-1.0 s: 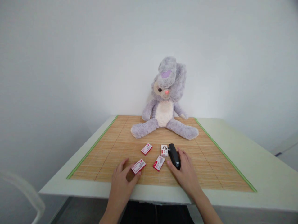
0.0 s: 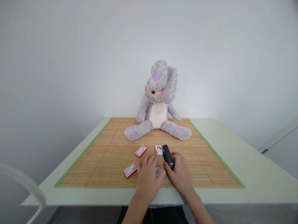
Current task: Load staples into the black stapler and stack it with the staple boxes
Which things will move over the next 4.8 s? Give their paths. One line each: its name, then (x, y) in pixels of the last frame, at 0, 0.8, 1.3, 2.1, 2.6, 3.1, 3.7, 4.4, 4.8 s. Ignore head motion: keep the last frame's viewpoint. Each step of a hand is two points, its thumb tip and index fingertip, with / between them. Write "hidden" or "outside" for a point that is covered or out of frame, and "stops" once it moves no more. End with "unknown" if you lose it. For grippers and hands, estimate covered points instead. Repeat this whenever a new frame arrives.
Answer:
black stapler: (168, 157) (164, 161) (159, 158) (158, 156) (166, 157) stops
left hand: (160, 168)/(162, 157) (159, 173)/(159, 166) (155, 172)/(155, 163) stops
right hand: (168, 163)/(170, 159) (168, 166)/(167, 161) (163, 162)/(161, 158) (150, 160)/(151, 154) (179, 152)/(178, 147) (187, 159)/(185, 152) (160, 164)/(157, 161) (155, 159)/(152, 159) (151, 157)/(150, 159)

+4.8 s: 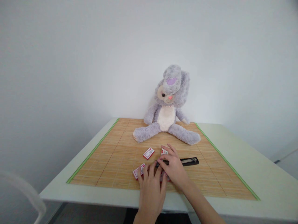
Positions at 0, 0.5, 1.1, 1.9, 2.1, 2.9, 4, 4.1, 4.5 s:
red and white staple box: (164, 177) (164, 177) (164, 176) (166, 179) (167, 179) (167, 179) (170, 180) stops
left hand: (164, 175)/(164, 165) (164, 174)/(164, 165) (166, 176)/(165, 165) (160, 183)/(162, 173) (161, 183)/(162, 175) (162, 186)/(162, 177) (161, 187)/(161, 176) (161, 188)/(160, 173) (160, 188)/(161, 178)
right hand: (160, 160)/(159, 162) (161, 159)/(160, 154) (168, 161)/(166, 161) (170, 179)/(168, 175) (167, 180)/(166, 176) (175, 187)/(176, 183) (180, 186)/(176, 176) stops

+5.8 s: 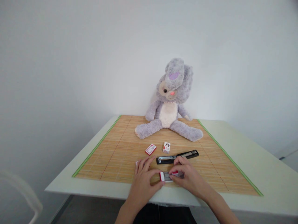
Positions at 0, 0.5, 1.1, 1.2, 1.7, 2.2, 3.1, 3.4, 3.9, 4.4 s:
red and white staple box: (137, 164) (137, 164) (137, 164) (137, 164) (137, 164) (137, 164) (137, 164) (144, 164) (147, 166) (150, 166)
red and white staple box: (170, 177) (169, 177) (170, 177) (170, 177) (170, 177) (176, 177) (169, 179) (169, 178) (164, 177) (155, 175)
left hand: (163, 183)/(163, 174) (163, 183)/(163, 174) (163, 184)/(163, 175) (163, 183)/(163, 174) (162, 184)/(163, 175) (163, 184)/(163, 174) (164, 186)/(164, 174) (150, 168)/(149, 162) (148, 170)/(147, 161) (155, 184)/(150, 161)
right hand: (172, 176)/(171, 177) (170, 173)/(170, 176) (169, 179)/(170, 180) (170, 179)/(170, 181) (170, 179)/(171, 183) (184, 182)/(180, 174) (172, 185)/(170, 181) (176, 185)/(170, 174) (173, 181)/(167, 170) (163, 172)/(163, 170)

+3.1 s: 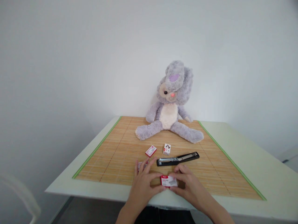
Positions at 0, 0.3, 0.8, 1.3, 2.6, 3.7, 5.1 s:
black stapler: (178, 159) (178, 159) (178, 159) (178, 159) (179, 159) (178, 160) (171, 162)
red and white staple box: (141, 166) (144, 165) (147, 167) (150, 168) (145, 165) hidden (123, 165)
red and white staple box: (151, 151) (151, 151) (151, 151) (151, 151) (148, 153) (128, 150) (127, 151)
red and white staple box: (169, 181) (170, 181) (164, 180) (156, 177) (153, 168) (134, 161) (133, 162)
left hand: (164, 189)/(165, 176) (150, 170)/(149, 163) (148, 172)/(147, 163) (155, 187)/(150, 163) (154, 171)/(153, 154) (138, 163)/(133, 151) (163, 168)/(162, 161)
right hand: (172, 187)/(170, 184) (176, 188)/(170, 176) (174, 183)/(167, 172) (163, 174)/(163, 172) (168, 172)/(166, 158) (197, 160)/(197, 152) (174, 165)/(169, 156)

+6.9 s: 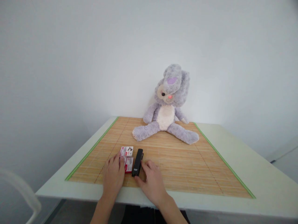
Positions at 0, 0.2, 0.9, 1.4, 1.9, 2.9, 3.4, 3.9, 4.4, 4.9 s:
black stapler: (138, 162) (132, 161) (128, 161) stops
red and white staple box: (129, 164) (126, 163) (122, 162) (121, 165) stops
left hand: (122, 158)/(122, 153) (120, 157)/(121, 153) (118, 158)/(116, 153) (115, 156)/(113, 151) (161, 163)/(159, 153) stops
right hand: (138, 178)/(139, 163) (131, 178)/(133, 163) (128, 176)/(132, 161) (150, 166)/(150, 154) (167, 164)/(170, 153) stops

